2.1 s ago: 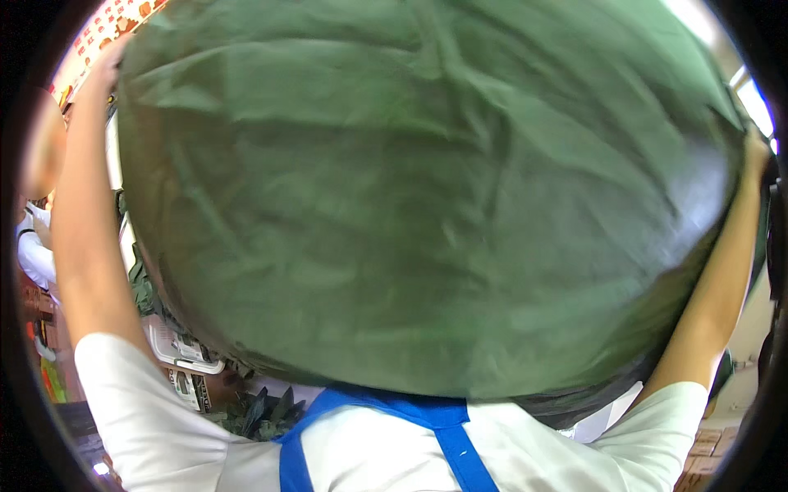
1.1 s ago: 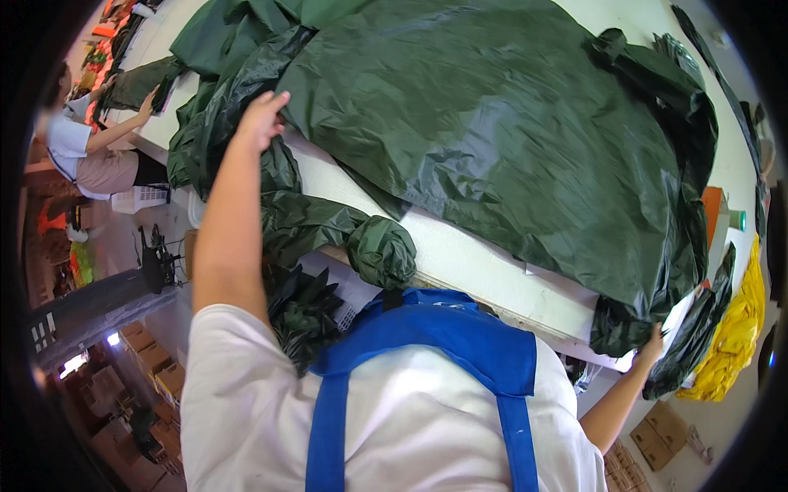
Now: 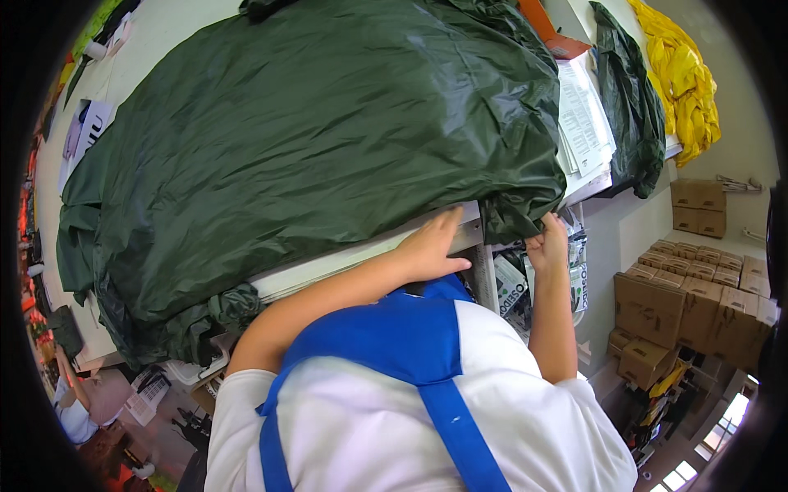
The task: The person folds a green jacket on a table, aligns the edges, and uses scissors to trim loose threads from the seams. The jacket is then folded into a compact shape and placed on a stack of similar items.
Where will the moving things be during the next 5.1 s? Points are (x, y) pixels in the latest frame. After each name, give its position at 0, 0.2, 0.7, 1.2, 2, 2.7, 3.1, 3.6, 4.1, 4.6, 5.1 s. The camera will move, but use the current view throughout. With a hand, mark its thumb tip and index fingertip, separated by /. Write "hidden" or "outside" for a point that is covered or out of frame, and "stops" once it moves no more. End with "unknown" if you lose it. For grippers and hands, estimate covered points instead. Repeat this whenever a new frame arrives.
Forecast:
dark green jacket: (339, 141) (375, 135) (362, 148) (361, 156) (356, 143) (293, 167) (278, 169) (276, 177) (251, 191) (289, 169) (290, 167)
left hand: (462, 262)/(462, 212) (510, 218)/(511, 193) (487, 230)/(487, 209) (467, 237)/(474, 212) (455, 237)/(460, 238) (205, 228)/(211, 226) (260, 194)/(258, 188) (215, 226)/(222, 230) (167, 294)/(154, 312) (166, 255)/(152, 241) (175, 257)/(152, 263)
right hand: (542, 209)/(546, 211) (566, 232)/(561, 219) (616, 264)/(609, 261) (578, 294)/(572, 306) (527, 93)/(533, 90) (466, 170)/(458, 155) (466, 168)/(460, 152) (455, 166)/(448, 145) (483, 219)/(470, 186) (495, 218)/(481, 210) (494, 222)/(480, 210)

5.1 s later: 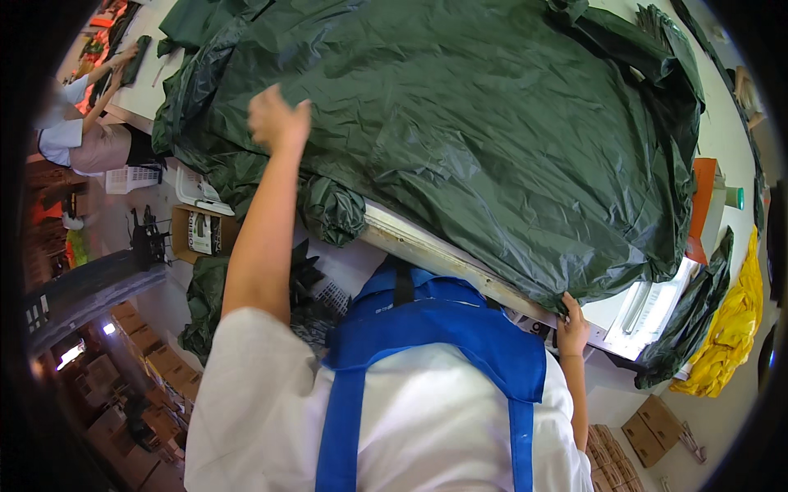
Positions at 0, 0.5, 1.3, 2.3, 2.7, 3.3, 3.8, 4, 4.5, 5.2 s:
dark green jacket: (462, 135) (456, 154) (531, 129) (560, 209) (605, 233) (604, 240) (596, 211) (617, 205) (613, 207) (591, 208)
small pink thread scissors: hidden hidden hidden (657, 296) (662, 312) (656, 315) (662, 274) hidden hidden hidden
left hand: (302, 106)/(275, 90) (214, 142)/(212, 127) (500, 106)/(503, 82) (588, 212)/(602, 205) (645, 302)/(644, 291) (609, 366)/(610, 367) (620, 217)/(643, 194) (622, 106)/(638, 90) (563, 104)/(575, 106) (650, 160)/(645, 154)
right hand: (562, 316)/(564, 301) (602, 326)/(606, 318) (665, 257)/(668, 254) (649, 295)/(650, 295) (655, 306)/(650, 318) (651, 309)/(645, 317) (661, 278)/(662, 279) (665, 282)/(667, 275) (636, 268)/(642, 256) (651, 307)/(655, 301)

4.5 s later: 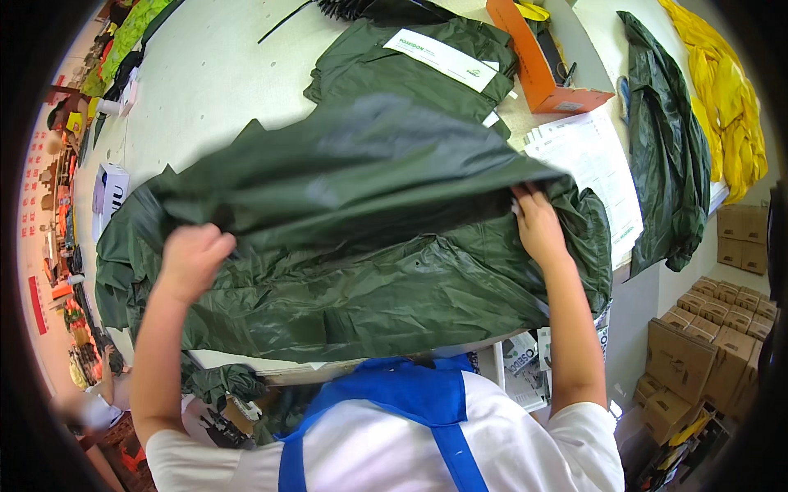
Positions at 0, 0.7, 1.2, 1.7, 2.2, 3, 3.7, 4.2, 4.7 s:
dark green jacket: (369, 234) (380, 236) (306, 246) (272, 256) (258, 263) (251, 253) (244, 277) (240, 281) (236, 280)
left hand: (220, 249)/(222, 242) (411, 102)/(406, 101) (238, 179)/(206, 178) (197, 198)/(192, 201) (198, 226)/(203, 212) (206, 199)/(213, 177) (182, 312)/(171, 305) (177, 331)/(177, 331) (166, 315)/(157, 308)
right hand: (525, 211)/(521, 192) (585, 233)/(582, 225) (488, 148)/(490, 110) (389, 133)/(386, 102) (397, 130)/(393, 101) unknown

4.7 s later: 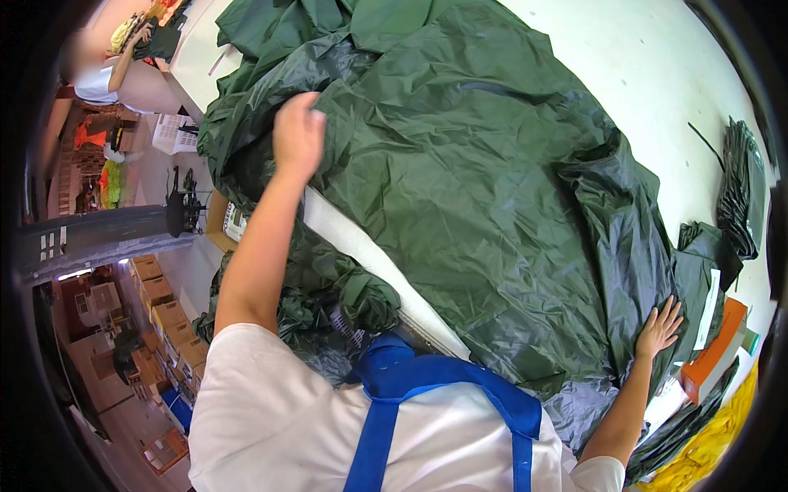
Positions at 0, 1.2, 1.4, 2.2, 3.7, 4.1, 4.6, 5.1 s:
dark green jacket: (486, 221) (557, 255) (554, 264) (538, 308) (566, 255) (561, 255) (568, 309) (556, 341)
left hand: (327, 119)/(324, 98) (581, 117)/(589, 114) (587, 111)/(595, 109) (480, 250)/(515, 243) (579, 138)/(574, 123) (602, 147)/(616, 137) (522, 216)/(537, 215) (493, 298)/(528, 275)
right hand: (657, 311)/(673, 298) (673, 321)/(689, 301) (681, 339)/(694, 327) (618, 415)/(627, 402) (670, 305)/(686, 289) (675, 311)/(688, 291) (615, 427)/(624, 416) (618, 422)/(629, 414)

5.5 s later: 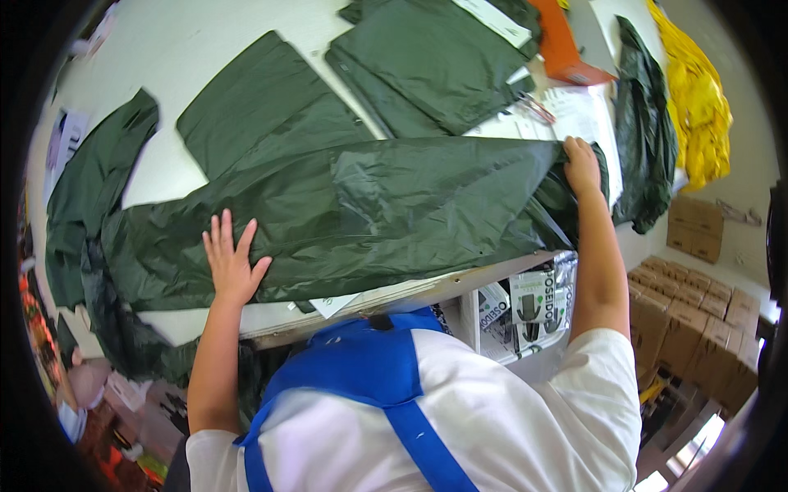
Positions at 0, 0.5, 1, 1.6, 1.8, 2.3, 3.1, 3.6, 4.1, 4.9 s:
dark green jacket: (351, 221) (255, 245) (255, 239) (454, 260) (490, 182) (499, 203) (470, 208) (480, 201) (474, 185) (371, 239)
left hand: (269, 257)/(256, 220) (195, 267)/(168, 265) (160, 277)/(164, 286) (570, 284)/(577, 204) (570, 249)/(603, 227) (360, 278)/(345, 225) (331, 277)/(319, 245) (367, 279)/(333, 229) (365, 225)/(350, 203) (263, 276)/(248, 246)
right hand: (574, 159)/(571, 149) (368, 275)/(355, 240) (354, 287)/(336, 255) (331, 286)/(331, 271) (334, 327)/(320, 292) (604, 210)/(600, 205) (591, 193)/(583, 191) (605, 198)/(596, 192) (594, 177)/(592, 174) (528, 175)/(544, 163)

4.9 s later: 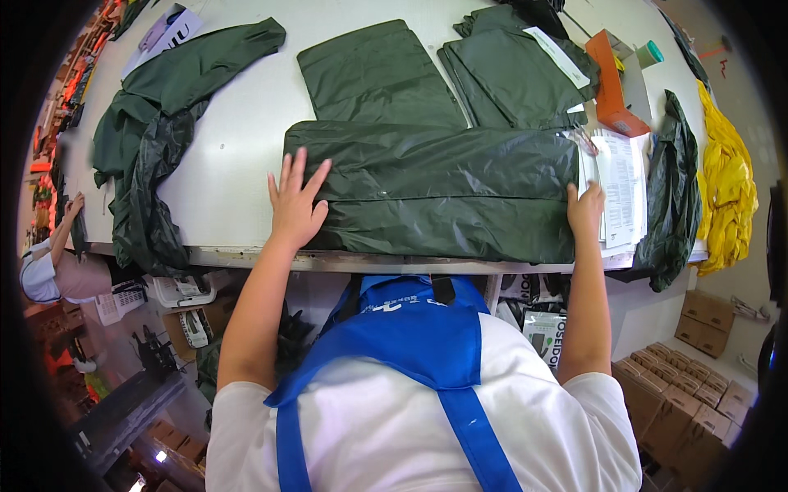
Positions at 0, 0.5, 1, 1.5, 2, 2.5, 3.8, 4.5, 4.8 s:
dark green jacket: (431, 193) (442, 189) (483, 188) (489, 183) (499, 179) (505, 172) (514, 171) stops
small pink thread scissors: (584, 141) (584, 141) (584, 141) (584, 141) (584, 141) (584, 141) (575, 198) (586, 193) (605, 185)
left hand: (323, 196)/(324, 161) (357, 179)/(361, 146) (480, 212)/(506, 177) (534, 220)/(546, 200) (548, 178)/(552, 178) (547, 172)/(557, 171) (564, 182)/(565, 180) (567, 187)/(564, 176) (569, 186)/(565, 174)
right hand: (569, 184)/(583, 178) (571, 180)/(578, 164) (567, 208)/(573, 200) (558, 180)/(559, 177) (570, 183)/(571, 181) (586, 168)/(585, 156) (575, 191)/(581, 185) (579, 191)/(582, 183) (598, 193)/(594, 182)

